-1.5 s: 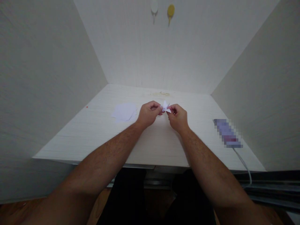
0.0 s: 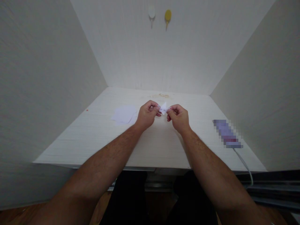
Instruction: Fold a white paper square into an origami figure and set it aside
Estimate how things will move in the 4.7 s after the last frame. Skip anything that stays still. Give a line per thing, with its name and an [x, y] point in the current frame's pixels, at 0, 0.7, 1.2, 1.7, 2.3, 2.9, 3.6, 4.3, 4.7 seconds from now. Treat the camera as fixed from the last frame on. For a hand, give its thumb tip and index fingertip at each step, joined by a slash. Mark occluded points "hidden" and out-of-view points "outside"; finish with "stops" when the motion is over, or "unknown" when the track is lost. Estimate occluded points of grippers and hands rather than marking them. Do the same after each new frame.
white origami crane: [164, 109] [163, 116] [163, 113] [163, 114] [163, 114] [163, 113] [167, 113] [164, 114] [163, 117]
left hand: [161, 107]/[158, 108] [163, 112]/[161, 111] [164, 113]/[161, 113] [162, 114]/[160, 113] [162, 112]/[159, 112] [163, 110]/[159, 111] [164, 116]/[161, 116] [161, 109]/[161, 111] [164, 113]/[164, 113]
right hand: [167, 110]/[169, 111] [164, 113]/[166, 114] [165, 112]/[167, 112] [166, 113]/[168, 112] [166, 114]/[167, 113] [167, 114]/[169, 114] [172, 110]/[172, 114] [169, 107]/[170, 114] [165, 111]/[166, 116]

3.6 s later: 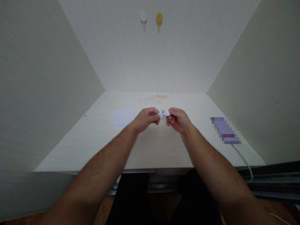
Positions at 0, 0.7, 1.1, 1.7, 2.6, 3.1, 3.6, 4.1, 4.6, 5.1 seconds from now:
left hand: [162, 116]/[159, 117] [158, 110]/[158, 112] [161, 114]/[161, 114] [157, 112]/[156, 112] [161, 116]/[160, 111] [164, 117]/[162, 111] [159, 115]/[159, 111] [162, 117]/[162, 115] [162, 117]/[162, 116] [161, 117]/[160, 112]
right hand: [168, 110]/[170, 114] [166, 108]/[167, 115] [162, 112]/[164, 117] [164, 113]/[165, 111] [166, 113]/[168, 110] [165, 114]/[168, 111] [165, 113]/[165, 108] [163, 114]/[163, 113] [164, 115]/[164, 113] [164, 112]/[165, 111]

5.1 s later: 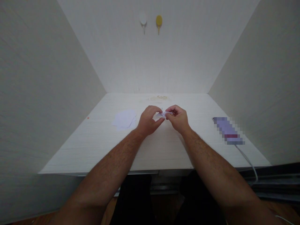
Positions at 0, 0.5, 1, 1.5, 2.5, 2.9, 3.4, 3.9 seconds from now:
white origami crane: [164, 115] [164, 114] [161, 113] [160, 115] [160, 118] [184, 95] [194, 96] [201, 96]
left hand: [163, 118]/[162, 113] [162, 114]/[160, 109] [159, 110]/[158, 109] [159, 112]/[154, 112] [158, 112]/[156, 115] [159, 113]/[159, 119] [162, 115]/[160, 122] [161, 115]/[160, 122]
right hand: [166, 114]/[167, 112] [166, 113]/[168, 111] [166, 115]/[164, 115] [165, 115]/[164, 111] [162, 118]/[161, 118] [188, 97]/[188, 97] unknown

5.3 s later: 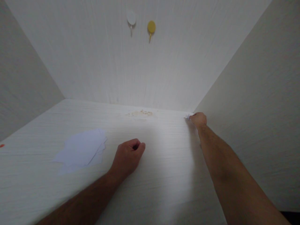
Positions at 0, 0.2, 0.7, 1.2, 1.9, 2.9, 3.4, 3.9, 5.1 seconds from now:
white origami crane: [189, 116] [192, 117] [195, 119] [196, 120] [199, 122] stops
left hand: [144, 144]/[140, 154] [144, 144]/[140, 154] [144, 144]/[140, 153] [144, 144]/[140, 153] [145, 145]/[142, 150] [98, 143]/[90, 140] [102, 148]/[90, 142] [102, 149]/[90, 140] [104, 149]/[90, 145]
right hand: [191, 118]/[192, 118] [196, 119]/[196, 119] [200, 120]/[200, 121] unknown

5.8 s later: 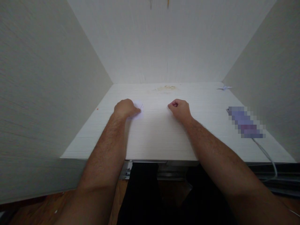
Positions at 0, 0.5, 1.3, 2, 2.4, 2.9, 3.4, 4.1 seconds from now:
white paper square: [136, 107] [133, 108] [133, 97] [150, 92] [172, 93] [175, 100] stops
left hand: [140, 111]/[133, 108] [132, 108]/[131, 109] [126, 92]/[126, 90] [143, 96]/[138, 94] [164, 95]/[158, 97] [169, 102]/[166, 105] [168, 101]/[164, 103] [167, 101]/[164, 101]
right hand: [170, 105]/[170, 107] [170, 105]/[170, 107] [170, 104]/[171, 107] [165, 103]/[165, 106] [179, 92]/[178, 95] [181, 101]/[185, 104] [180, 101]/[186, 104] [180, 101]/[183, 104]

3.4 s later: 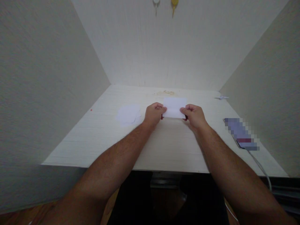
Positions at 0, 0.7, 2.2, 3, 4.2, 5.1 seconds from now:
left hand: [168, 108]/[164, 109] [168, 108]/[164, 107] [167, 109]/[167, 108] [170, 107]/[166, 102] stops
right hand: [180, 108]/[185, 112] [180, 109]/[183, 112] [182, 106]/[184, 108] [182, 106]/[185, 108] [182, 106]/[185, 108] [181, 107]/[184, 102]

